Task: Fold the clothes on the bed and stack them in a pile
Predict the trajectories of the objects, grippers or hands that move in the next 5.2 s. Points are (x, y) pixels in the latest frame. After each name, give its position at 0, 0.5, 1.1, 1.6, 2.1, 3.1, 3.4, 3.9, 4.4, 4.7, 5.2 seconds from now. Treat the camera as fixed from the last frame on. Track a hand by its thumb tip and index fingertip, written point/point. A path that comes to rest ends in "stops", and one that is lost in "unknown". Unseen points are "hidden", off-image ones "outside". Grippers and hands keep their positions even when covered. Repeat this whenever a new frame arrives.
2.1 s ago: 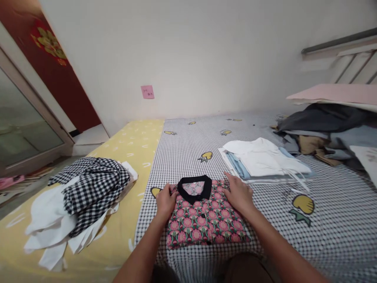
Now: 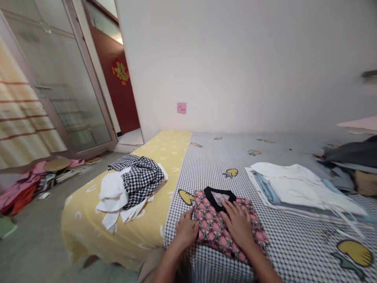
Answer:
pink floral shirt with black collar: (224, 222) (224, 222) (221, 220) (224, 218) (226, 219) (226, 217) (226, 217) (226, 213) stops
left hand: (199, 220)/(203, 226) (199, 201)/(197, 192) (213, 215)/(203, 200) (212, 213)/(203, 198) stops
right hand: (222, 212)/(220, 201) (221, 211)/(220, 200) (221, 211)/(220, 196) (282, 235)/(269, 225) (268, 223)/(259, 222) (255, 214)/(250, 220) (281, 222)/(263, 216) (259, 237)/(264, 224) (251, 232)/(250, 217) (245, 233)/(244, 214) (255, 238)/(264, 229)

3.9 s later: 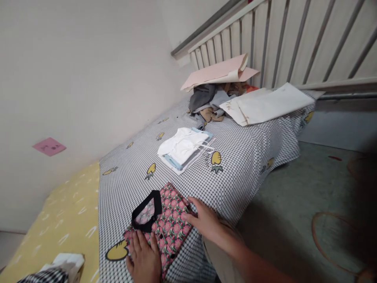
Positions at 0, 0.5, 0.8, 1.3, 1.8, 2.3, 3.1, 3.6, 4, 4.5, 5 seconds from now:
pink floral shirt with black collar: (161, 226) (161, 225) (160, 226) (161, 227) (160, 227) (159, 227) (161, 228) (159, 233) (167, 228) (165, 231) (164, 236)
right hand: (186, 216)/(185, 199) (179, 222)/(175, 207) (175, 230)/(167, 214) (185, 220)/(188, 201) (175, 241)/(169, 217) (182, 218)/(187, 194) (185, 205)/(181, 206) (175, 213)/(179, 217) unknown

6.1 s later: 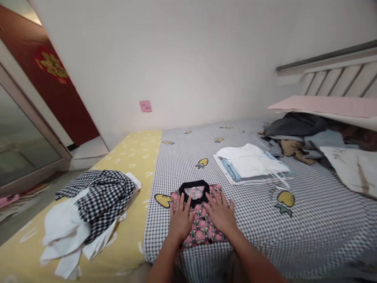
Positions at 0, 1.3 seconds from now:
left hand: (193, 211)/(191, 197) (184, 234)/(184, 244)
right hand: (205, 204)/(207, 193) (220, 276)/(214, 268)

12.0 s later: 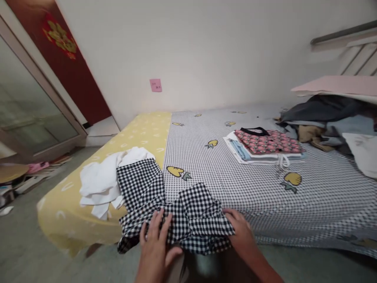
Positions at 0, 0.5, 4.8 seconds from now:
black and white gingham garment: (174, 216) (192, 234) (200, 207)
left hand: (168, 236)/(168, 215) (162, 247)/(166, 241) unknown

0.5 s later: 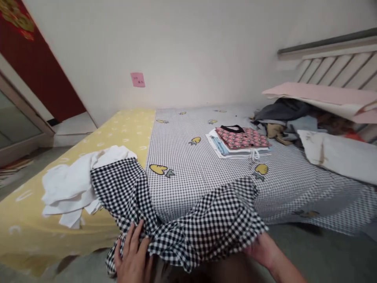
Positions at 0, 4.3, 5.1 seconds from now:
black and white gingham garment: (177, 232) (184, 204) (184, 197)

